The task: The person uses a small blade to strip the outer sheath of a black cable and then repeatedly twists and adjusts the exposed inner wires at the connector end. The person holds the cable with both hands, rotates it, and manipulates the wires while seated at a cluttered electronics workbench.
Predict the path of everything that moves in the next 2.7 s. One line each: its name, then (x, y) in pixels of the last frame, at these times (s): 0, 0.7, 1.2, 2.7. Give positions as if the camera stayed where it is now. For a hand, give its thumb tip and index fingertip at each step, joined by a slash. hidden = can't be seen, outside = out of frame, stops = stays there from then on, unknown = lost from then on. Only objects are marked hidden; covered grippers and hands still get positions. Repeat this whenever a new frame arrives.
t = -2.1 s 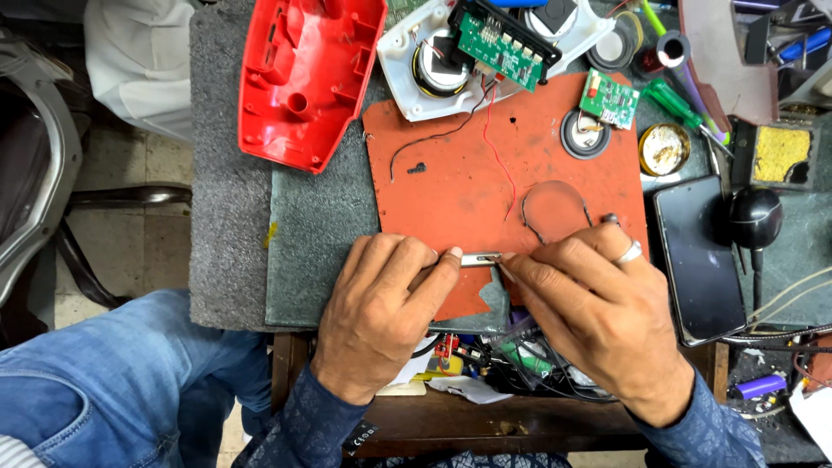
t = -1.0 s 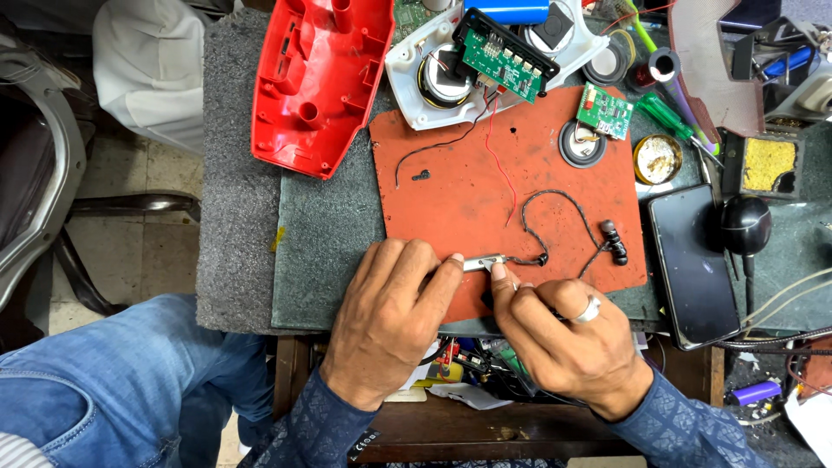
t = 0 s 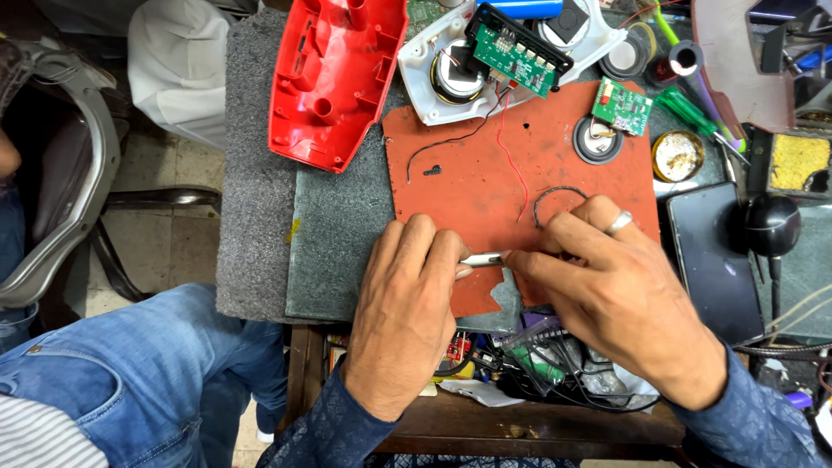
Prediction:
small steel scalpel blade: hidden (545, 283) hidden (509, 260)
right hand: (541, 285)/(512, 257) (567, 315)/(552, 288) (542, 283)/(535, 268) (518, 282)/(520, 269)

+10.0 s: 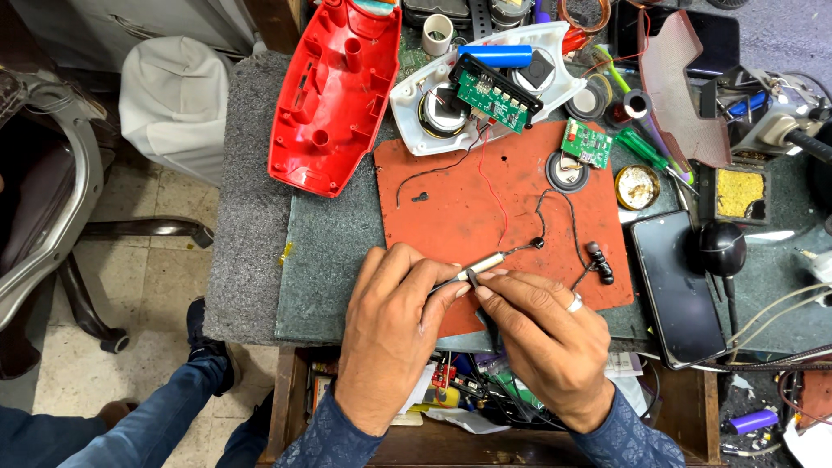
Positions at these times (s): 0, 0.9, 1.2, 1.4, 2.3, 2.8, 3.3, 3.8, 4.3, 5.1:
black neckband earphones with silver module: (480, 266) (465, 275) (465, 273) (479, 265) (501, 251) (516, 226) (505, 234) (510, 234) (510, 235) (513, 224)
small steel scalpel blade: (473, 278) hidden hidden hidden (520, 274) stops
left hand: (460, 287)/(450, 278) (452, 287)/(452, 272) (457, 287)/(453, 269) (459, 293)/(449, 270) (413, 225)/(438, 211) (499, 223)/(502, 214) (494, 226)/(494, 231) (494, 224)/(491, 232) (494, 225)/(488, 232) (477, 211)/(475, 213)
right hand: (492, 303)/(484, 284) (508, 293)/(488, 276) (515, 287)/(493, 271) (507, 291)/(508, 279) (513, 262)/(512, 242) (524, 238)/(518, 231) (531, 248)/(530, 226) (531, 246)/(535, 229) (530, 248)/(533, 230) (534, 248)/(527, 223)

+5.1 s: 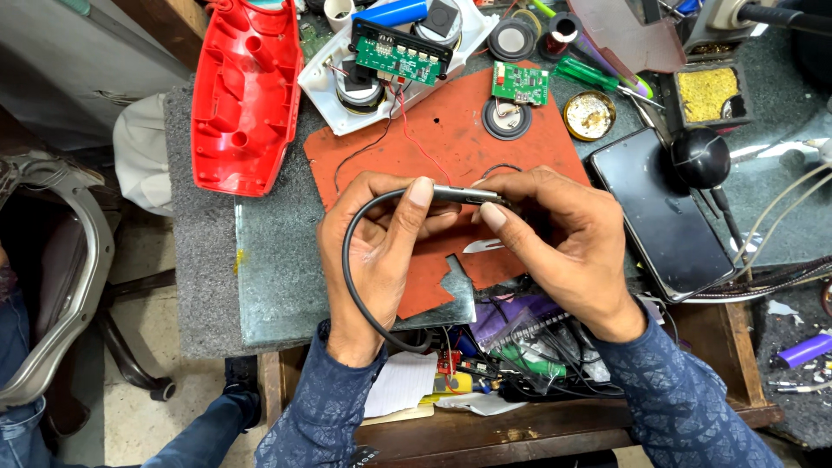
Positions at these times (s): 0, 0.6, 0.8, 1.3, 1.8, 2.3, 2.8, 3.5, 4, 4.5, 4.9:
black neckband earphones with silver module: (465, 195) (482, 198) (488, 200) (493, 192) (497, 193) (497, 176) (502, 168) (500, 173) (495, 177) (495, 180) (488, 184)
left hand: (421, 190)/(425, 193) (442, 204)/(445, 205) (447, 206)/(450, 210) (447, 203)/(451, 199) (451, 204)/(453, 206) (454, 188)/(458, 190) (460, 183)/(466, 178) (469, 193)/(470, 180) (464, 192)/(467, 183) (464, 191)/(464, 184) (454, 193)/(454, 191)
right hand: (493, 214)/(482, 191) (503, 215)/(490, 187) (506, 213)/(493, 190) (510, 207)/(496, 183) (516, 205)/(502, 184) (520, 183)/(506, 164) (520, 175)/(512, 163) (529, 174)/(517, 168) (522, 173)/(511, 169) (522, 179)/(514, 173) (515, 185)/(507, 168)

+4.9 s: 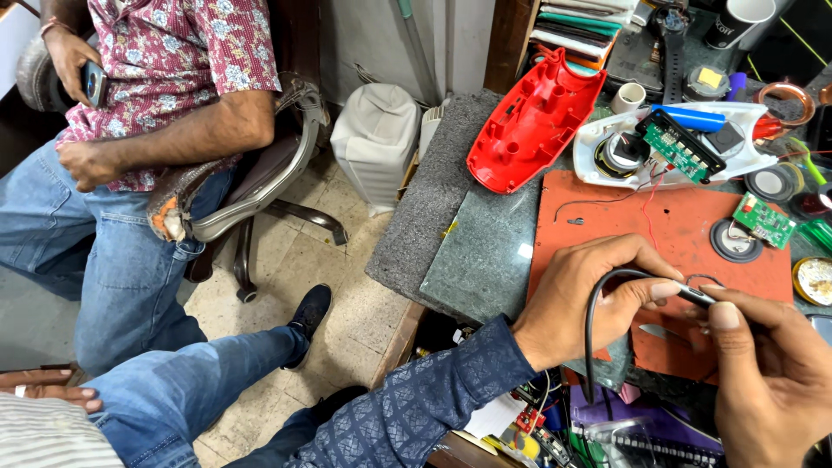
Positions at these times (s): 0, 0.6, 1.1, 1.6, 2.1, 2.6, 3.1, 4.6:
black neckband earphones with silver module: (695, 296) (690, 298) (690, 303) (684, 301) (682, 302) (679, 290) (681, 292) (643, 321)
left hand: (665, 287)/(661, 285) (669, 286)/(664, 290) (666, 288)/(665, 292) (664, 290)/(665, 296) (661, 289)/(661, 295) (642, 273)/(641, 272) (645, 277)/(646, 270) (645, 324)/(636, 315)
right hand: (718, 311)/(716, 293) (698, 312)/(699, 296) (699, 317)/(698, 303) (704, 320)/(702, 306) (696, 317)/(696, 298) (723, 315)/(725, 298) (724, 313)/(725, 315) (702, 357)/(700, 350)

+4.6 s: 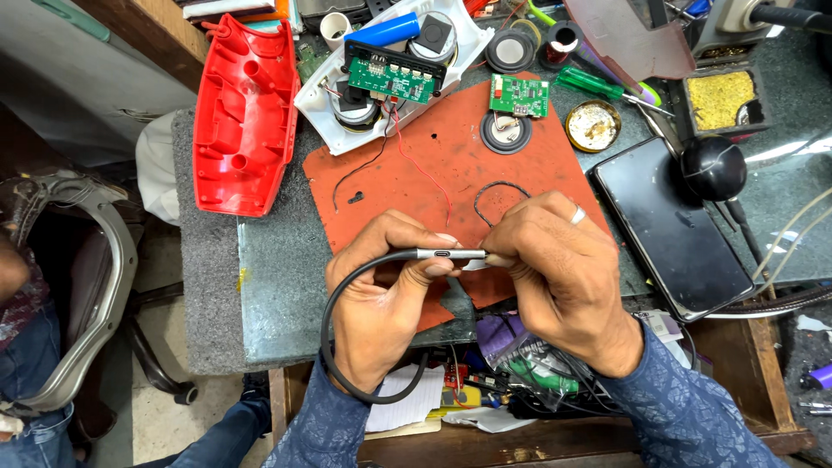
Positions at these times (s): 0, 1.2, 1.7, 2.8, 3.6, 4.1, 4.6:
black neckband earphones with silver module: (451, 254) (423, 198) (380, 170) (473, 193) (480, 224) (468, 217) (473, 257)
left hand: (451, 257)/(443, 251) (405, 210)/(417, 192) (355, 197)/(374, 165) (448, 218)/(461, 196) (370, 203)/(443, 198) (434, 238)/(442, 213) (422, 263)/(441, 253)
right hand: (518, 253)/(505, 254) (543, 189)/(539, 133) (594, 175)/(595, 117) (522, 200)/(521, 165) (513, 221)/(506, 202) (506, 223)/(498, 193) (563, 180)/(546, 152)

